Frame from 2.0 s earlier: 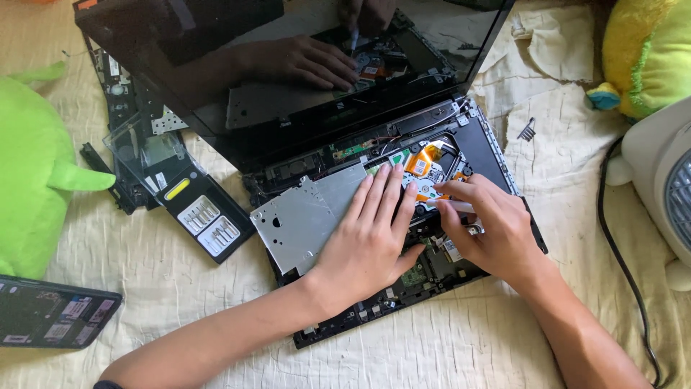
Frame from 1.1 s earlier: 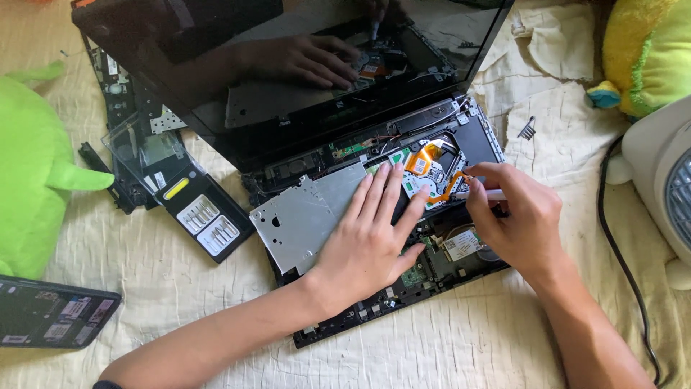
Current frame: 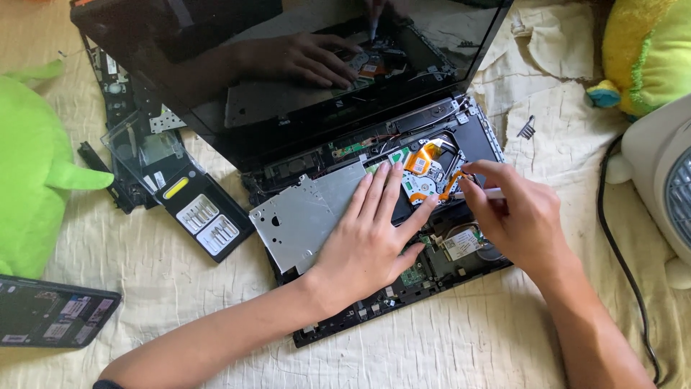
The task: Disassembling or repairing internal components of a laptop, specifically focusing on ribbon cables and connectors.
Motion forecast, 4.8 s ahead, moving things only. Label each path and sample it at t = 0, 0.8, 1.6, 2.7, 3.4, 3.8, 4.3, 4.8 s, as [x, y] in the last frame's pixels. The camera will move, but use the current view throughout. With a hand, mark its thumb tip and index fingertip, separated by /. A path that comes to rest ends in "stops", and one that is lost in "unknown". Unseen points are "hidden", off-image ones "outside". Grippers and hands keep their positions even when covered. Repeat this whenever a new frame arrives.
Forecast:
right hand: [466, 186]/[468, 172] [467, 187]/[471, 173] [475, 185]/[470, 173] [474, 178]/[480, 167] [481, 177]/[479, 166] [478, 179]/[477, 167] [477, 179]/[477, 170] [468, 182]/[467, 173]

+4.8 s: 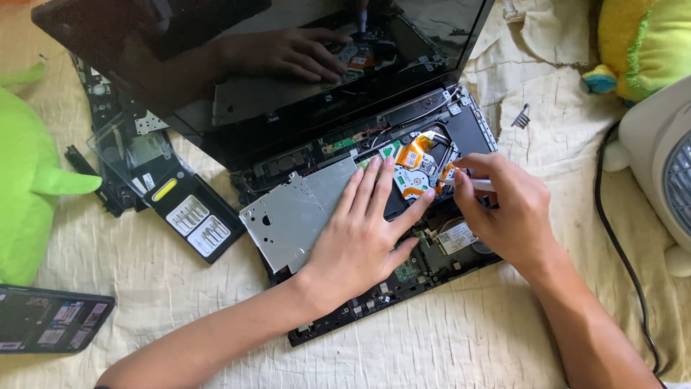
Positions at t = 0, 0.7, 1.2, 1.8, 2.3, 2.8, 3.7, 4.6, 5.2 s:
small silver precision screwdriver: [482, 185] [480, 184] [479, 183] [480, 180] [481, 181] [483, 181] [492, 176] [497, 175] [500, 174]
right hand: [460, 174]/[459, 164] [454, 178]/[456, 163] [460, 177]/[457, 157] [455, 179]/[467, 142] [457, 179]/[459, 156] [462, 175]/[462, 155] [473, 166]/[472, 149] [482, 163]/[474, 154] [486, 161]/[479, 157]

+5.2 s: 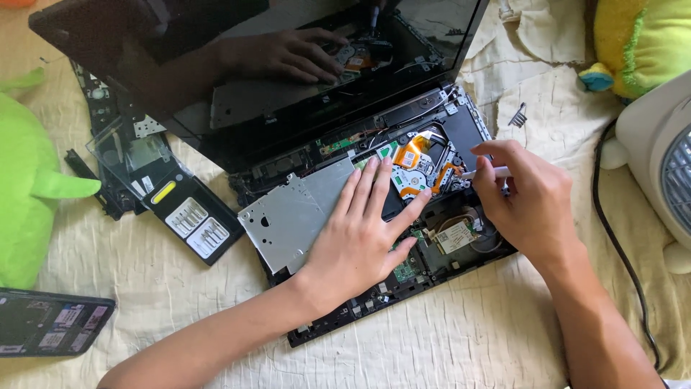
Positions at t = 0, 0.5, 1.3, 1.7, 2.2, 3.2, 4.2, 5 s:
small silver precision screwdriver: [497, 173] [498, 174] [496, 175] [493, 175] [492, 175] [496, 176] [473, 171] [435, 146]
right hand: [483, 160]/[475, 156] [481, 161]/[471, 158] [481, 161]/[474, 159] [468, 167]/[469, 161] [471, 165]/[468, 157] [481, 165]/[477, 150] [453, 168]/[458, 167] [414, 144]/[422, 143]

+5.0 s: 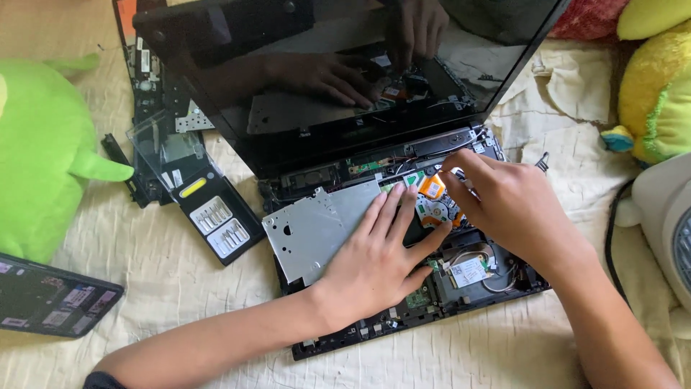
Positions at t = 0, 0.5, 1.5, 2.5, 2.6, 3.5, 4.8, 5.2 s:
right hand: [446, 176]/[453, 176] [449, 186]/[442, 164] [452, 189]/[442, 167] [450, 190]/[443, 167] [447, 191]/[443, 175] stops

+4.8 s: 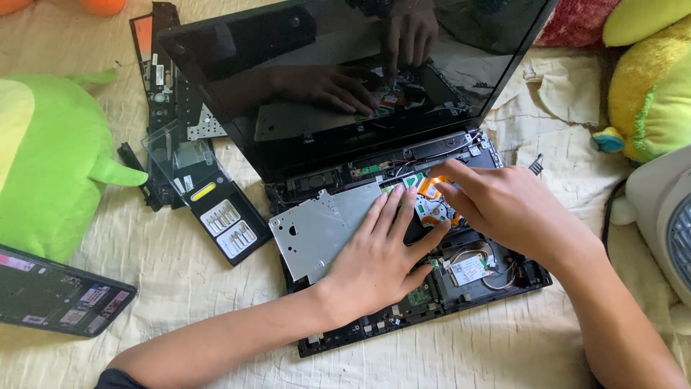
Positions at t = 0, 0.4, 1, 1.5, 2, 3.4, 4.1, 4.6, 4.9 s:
right hand: [440, 194]/[436, 179] [440, 195]/[439, 178] [441, 198]/[437, 181] [442, 193]/[445, 188] [439, 192]/[446, 190] [443, 193]/[436, 178] [442, 192]/[439, 186] [440, 189]/[440, 176] [444, 195]/[438, 174]

